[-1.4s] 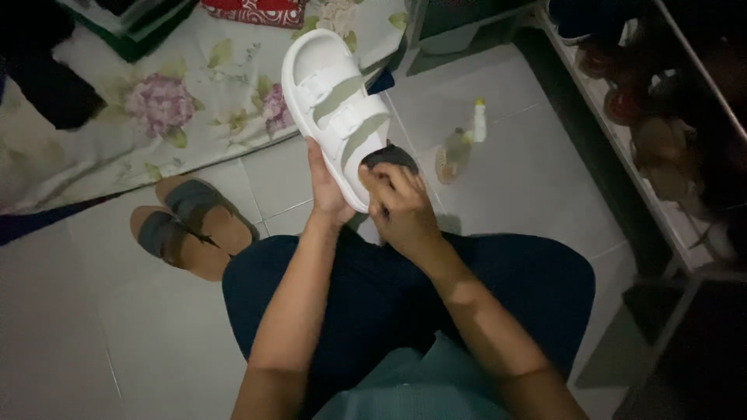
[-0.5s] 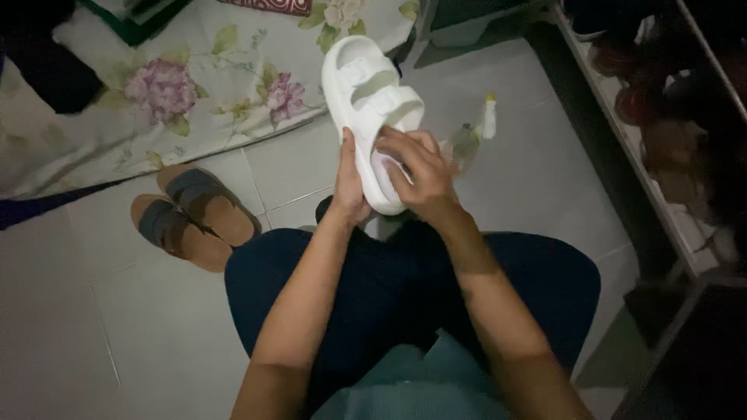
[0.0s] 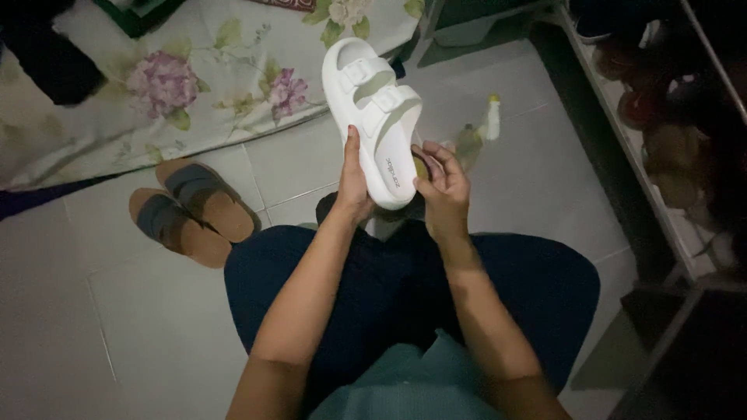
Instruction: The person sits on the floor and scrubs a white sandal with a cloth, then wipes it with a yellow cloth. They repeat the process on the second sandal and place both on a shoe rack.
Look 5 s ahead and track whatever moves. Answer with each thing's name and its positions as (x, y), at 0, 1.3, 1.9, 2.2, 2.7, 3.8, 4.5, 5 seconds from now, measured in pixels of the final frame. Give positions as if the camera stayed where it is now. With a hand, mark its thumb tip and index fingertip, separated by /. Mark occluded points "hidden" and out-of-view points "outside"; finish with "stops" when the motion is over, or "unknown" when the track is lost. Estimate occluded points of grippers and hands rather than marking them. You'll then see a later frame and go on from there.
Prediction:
white two-strap sandal: (372, 120) (385, 118) (349, 107) (355, 107) (338, 105) (324, 113) (382, 115) (381, 120)
dark gray and yellow cloth: (421, 169) (415, 112) (400, 168) (395, 191) (382, 186) (394, 197) (439, 137) (428, 180)
left hand: (350, 128)/(385, 122) (375, 140)/(401, 137) (329, 134)/(367, 119) (333, 133)/(371, 121) (321, 129)/(356, 115) (292, 134)/(346, 102) (383, 178)/(397, 148) (382, 155)/(366, 126)
right hand: (415, 176)/(429, 147) (371, 171)/(404, 112) (369, 215)/(385, 167) (393, 203)/(393, 183) (376, 201)/(362, 185) (400, 202)/(384, 191) (439, 152)/(439, 124) (411, 175)/(425, 172)

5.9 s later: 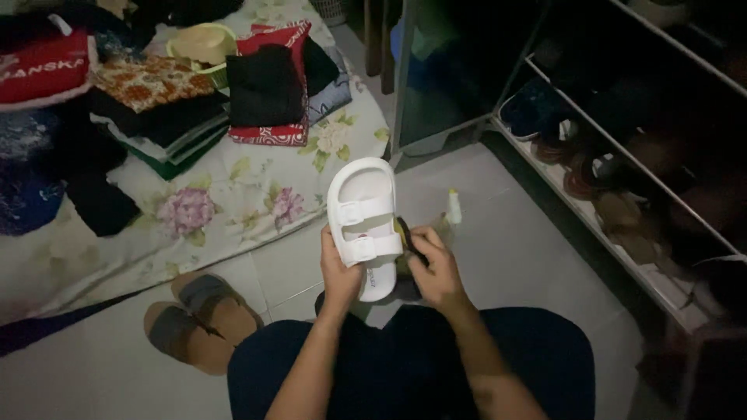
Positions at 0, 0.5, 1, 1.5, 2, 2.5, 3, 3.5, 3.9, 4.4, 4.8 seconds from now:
white two-strap sandal: (365, 228) (362, 220) (361, 214) (374, 216) (375, 216) (388, 224) (399, 233) (399, 235) (393, 229) (395, 234) (380, 251)
dark gray and yellow cloth: (407, 243) (406, 250) (396, 237) (408, 251) (398, 234) (421, 224) (435, 199) (433, 207) (437, 212) (420, 190) (414, 199)
left hand: (368, 242)/(348, 221) (362, 232)/(334, 219) (367, 231)/(334, 217) (373, 231)/(342, 214) (378, 235)/(345, 215) (385, 234)/(360, 216) (393, 249)/(375, 221) (392, 243)/(372, 221) (388, 240)/(363, 217) (386, 258)/(373, 221) (378, 257)/(365, 218)
right hand: (415, 253)/(407, 234) (405, 270)/(394, 245) (395, 259)/(384, 227) (425, 243)/(419, 222) (403, 253)/(389, 225) (431, 228)/(417, 194) (445, 204)/(437, 186) (437, 220)/(429, 210) (452, 202)/(444, 185) (421, 215)/(404, 193) (386, 244)/(376, 225)

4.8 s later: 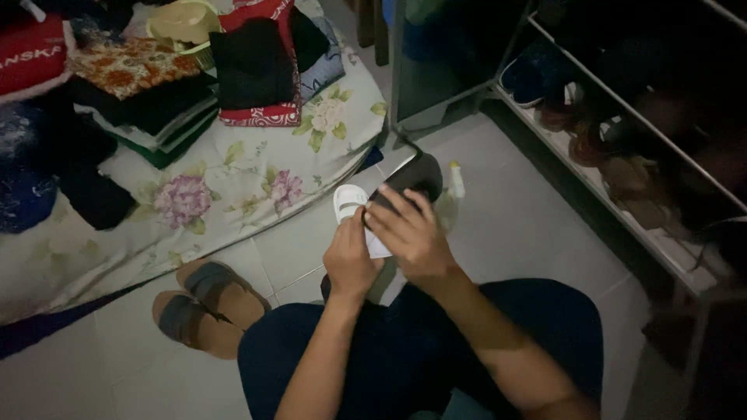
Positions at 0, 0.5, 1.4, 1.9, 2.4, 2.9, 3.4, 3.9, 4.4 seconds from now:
white two-strap sandal: (378, 239) (402, 222) (359, 204) (364, 208) (350, 201) (352, 202) (390, 224) (382, 224) (381, 226)
dark gray and yellow cloth: (411, 184) (431, 218) (398, 219) (393, 204) (402, 254) (399, 240) (421, 251) (405, 247) (399, 240)
left hand: (377, 244)/(362, 206) (388, 241)/(370, 210) (362, 230)/(345, 205) (364, 229)/(358, 208) (349, 214)/(342, 201) (346, 213)/(349, 205) (380, 234)/(383, 216) (370, 238)/(374, 213) (372, 235)/(370, 207)
right hand: (384, 232)/(372, 213) (445, 179)/(427, 158) (404, 232)/(397, 209) (407, 222)/(395, 194) (415, 235)/(396, 219) (412, 243)/(401, 220) (414, 253)/(417, 243) (399, 255)/(384, 243) (395, 249)/(380, 229)

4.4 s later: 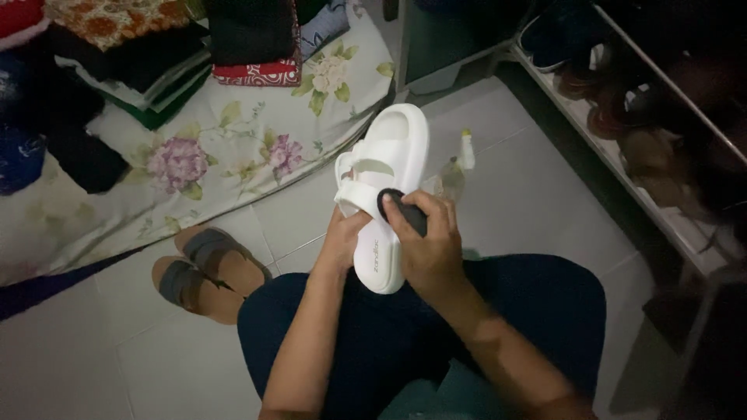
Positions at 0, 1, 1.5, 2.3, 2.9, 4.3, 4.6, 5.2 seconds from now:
white two-strap sandal: (383, 196) (380, 193) (404, 198) (444, 232) (475, 236) (492, 226) (464, 203) (466, 176)
dark gray and yellow cloth: (403, 211) (408, 212) (442, 209) (520, 177) (511, 171) (555, 172) (528, 192) (521, 222)
left hand: (373, 205)/(371, 176) (374, 207)/(354, 165) (393, 217)/(370, 158) (437, 239)/(421, 182) (444, 259)/(457, 190) (480, 242)/(463, 201) (461, 227)/(442, 191) (466, 220)/(424, 175)
right hand: (398, 220)/(383, 198) (398, 220)/(389, 199) (438, 223)/(431, 196) (517, 198)/(516, 161) (517, 193)/(507, 164) (561, 187)/(557, 160) (530, 215)/(531, 181) (499, 231)/(507, 199)

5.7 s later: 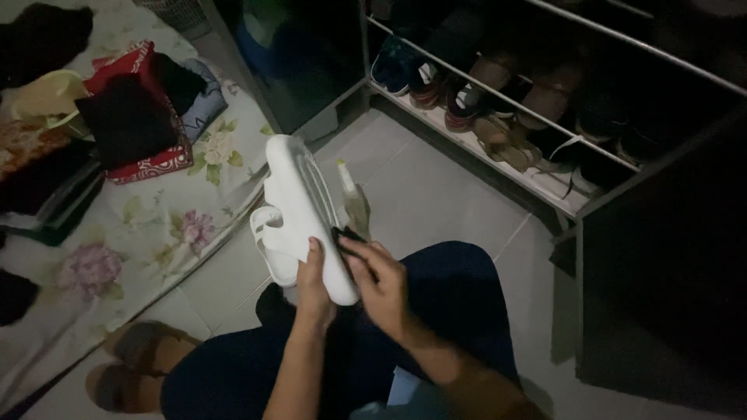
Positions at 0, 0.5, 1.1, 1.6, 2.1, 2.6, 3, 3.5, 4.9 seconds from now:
white two-strap sandal: (306, 219) (301, 209) (289, 204) (320, 214) (296, 212) (307, 219) (315, 215) (272, 217) (303, 213)
dark gray and yellow cloth: (348, 243) (343, 247) (342, 241) (371, 225) (371, 254) (371, 251) (366, 224) (350, 238) (338, 223)
left hand: (311, 241)/(325, 230) (294, 234)/(318, 218) (281, 241)/(292, 215) (297, 240)/(325, 220) (305, 241)/(308, 221) (307, 236)/(284, 217) (321, 234)/(295, 220) (286, 236)/(257, 228) (309, 241)/(279, 224)
right hand: (352, 253)/(348, 229) (357, 255)/(347, 237) (337, 283)/(327, 264) (361, 239)/(360, 214) (375, 237)/(372, 226) (373, 248)/(370, 231) (359, 241)/(359, 223) (341, 256)/(338, 235) (327, 241)/(316, 217)

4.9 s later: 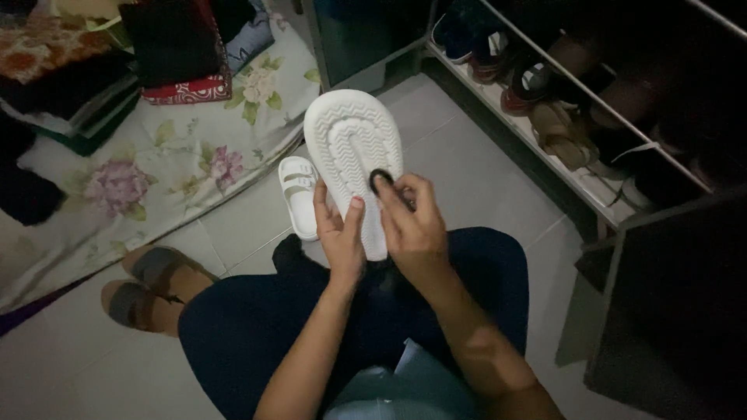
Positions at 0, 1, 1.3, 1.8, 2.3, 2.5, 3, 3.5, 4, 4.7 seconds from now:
white two-strap sandal: (355, 169) (260, 206) (265, 209) (269, 212) (280, 172) (301, 149) (482, 114) (581, 81) (600, 54) (598, 57)
white two-strap sandal: (300, 197) (300, 197) (313, 184) (316, 191) (326, 156) (354, 132) (546, 131) (653, 98) (690, 82) (691, 79)
dark gray and yellow cloth: (385, 187) (370, 238) (370, 238) (370, 238) (370, 238) (370, 238) (370, 238) hidden hidden hidden
left hand: (357, 200)/(327, 175) (291, 208)/(262, 183) (305, 207)/(271, 188) (305, 212)/(286, 187) (326, 190)/(295, 160) (353, 178)/(322, 146) (490, 171)/(514, 135) (549, 175)/(583, 116) (585, 123)/(616, 63) (588, 106)/(611, 59)
right hand: (382, 204)/(377, 176) (310, 218)/(306, 210) (309, 209)/(306, 193) (303, 208)/(309, 200) (309, 180)/(322, 179) (332, 160)/(341, 158) (505, 126)/(509, 138) (604, 85)/(602, 107) (645, 34)/(640, 57) (628, 53)/(632, 59)

